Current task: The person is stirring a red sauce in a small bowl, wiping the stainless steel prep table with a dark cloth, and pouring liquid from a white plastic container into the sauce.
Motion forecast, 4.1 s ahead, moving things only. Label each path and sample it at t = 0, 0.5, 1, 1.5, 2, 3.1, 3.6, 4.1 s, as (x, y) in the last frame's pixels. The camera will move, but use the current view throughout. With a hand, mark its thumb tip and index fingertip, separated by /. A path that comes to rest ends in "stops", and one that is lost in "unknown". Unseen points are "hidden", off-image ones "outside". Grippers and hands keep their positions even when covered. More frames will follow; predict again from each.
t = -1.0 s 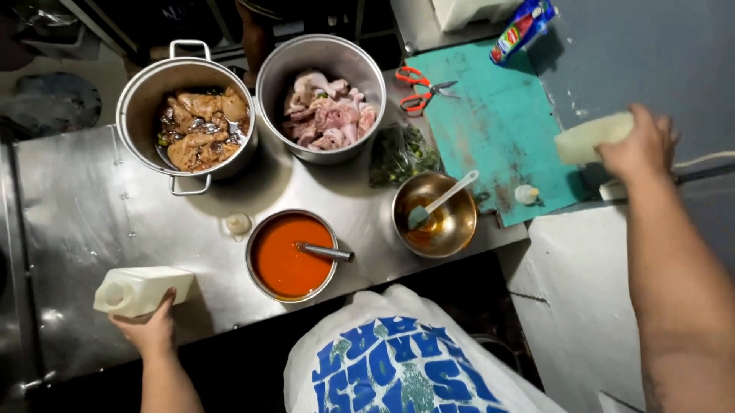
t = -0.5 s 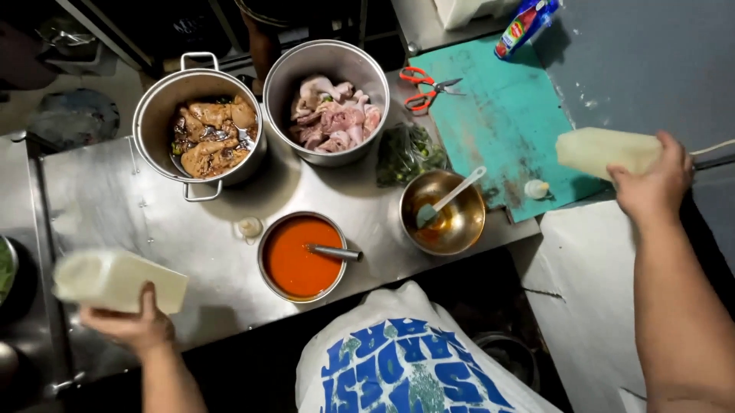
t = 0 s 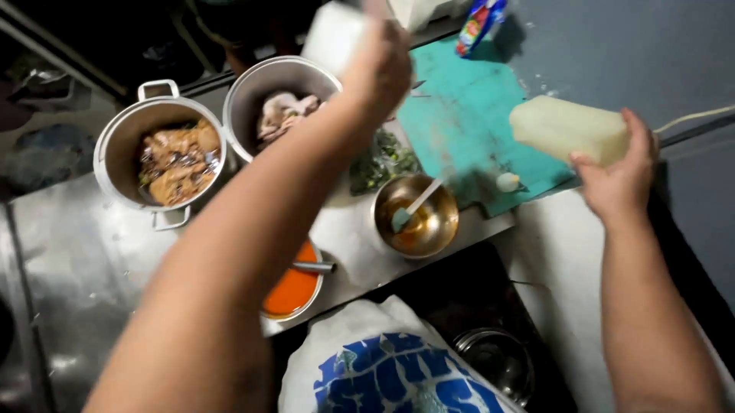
white translucent plastic bottle: (339, 38) (449, 2) (374, 76) (302, 116) (111, 371) (123, 356) stops
yellowish translucent plastic bottle: (571, 130) (594, 156) (600, 115) (538, 140) (160, 313) (156, 321) stops
steel-handled stirring utensil: (310, 266) (310, 266) (310, 266) (310, 266) (310, 266) (293, 264) (295, 279) (303, 253)
left hand: (395, 59)/(397, 49) (497, 24)/(510, 22) (420, 69)/(415, 70) (304, 149)/(267, 103) (127, 384)/(87, 379) (188, 381)/(204, 408) (270, 304)/(275, 320) (269, 291)/(273, 297)
right hand: (578, 158)/(628, 113) (598, 184)/(657, 142) (589, 160)/(623, 123) (555, 179)/(594, 158) (216, 319)/(209, 298) (277, 279)/(276, 262) (293, 291)/(300, 269) (326, 262)/(306, 245)

